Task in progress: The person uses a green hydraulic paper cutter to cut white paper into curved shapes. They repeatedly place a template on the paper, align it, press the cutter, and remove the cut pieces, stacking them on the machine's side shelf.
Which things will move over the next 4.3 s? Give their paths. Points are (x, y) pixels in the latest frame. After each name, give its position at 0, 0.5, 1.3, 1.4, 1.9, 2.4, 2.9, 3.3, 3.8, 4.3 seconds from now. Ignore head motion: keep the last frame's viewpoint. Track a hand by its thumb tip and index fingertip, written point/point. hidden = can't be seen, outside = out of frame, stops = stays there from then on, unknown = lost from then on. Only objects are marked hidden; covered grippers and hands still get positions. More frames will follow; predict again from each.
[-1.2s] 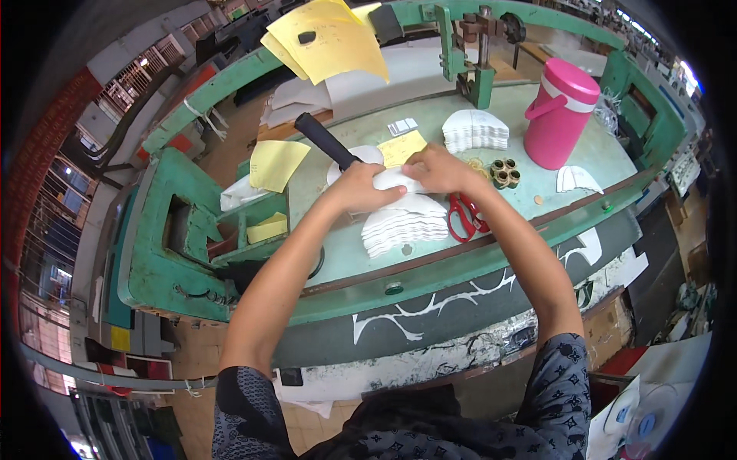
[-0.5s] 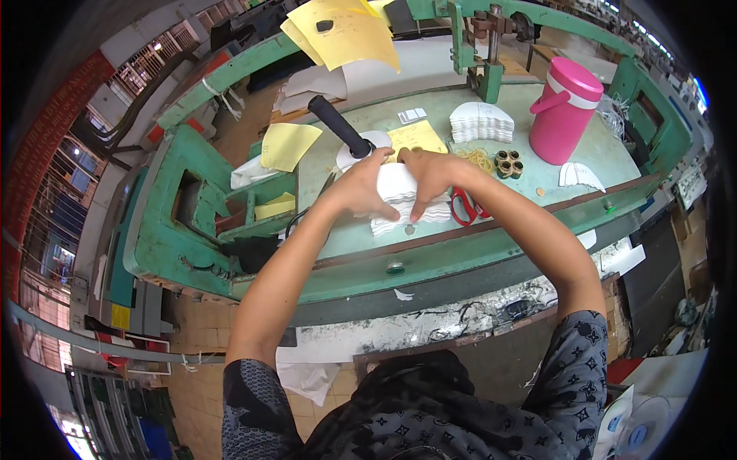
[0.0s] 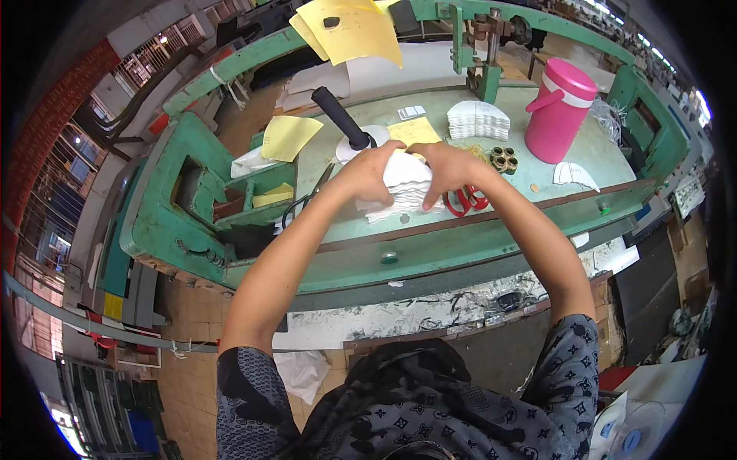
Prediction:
stack of white curved paper pieces: (404, 184) (407, 189) (401, 182) (403, 184) (393, 186) (393, 186) (394, 185) (395, 190) (402, 198) (381, 198)
left hand: (390, 207)/(398, 147) (383, 206)/(400, 165) (394, 197)/(385, 165) (399, 205)/(390, 168) (354, 162)/(368, 164) (384, 214)/(391, 145) (386, 220)/(388, 153) (398, 194)/(379, 169) (399, 221)/(392, 190) (379, 226)/(362, 171)
right hand: (427, 208)/(412, 161) (453, 168)/(450, 155) (398, 205)/(413, 156) (400, 194)/(416, 156) (415, 176)/(406, 158) (410, 212)/(404, 153) (410, 215)/(404, 163) (399, 201)/(409, 177) (409, 221)/(406, 197) (383, 220)/(394, 165)

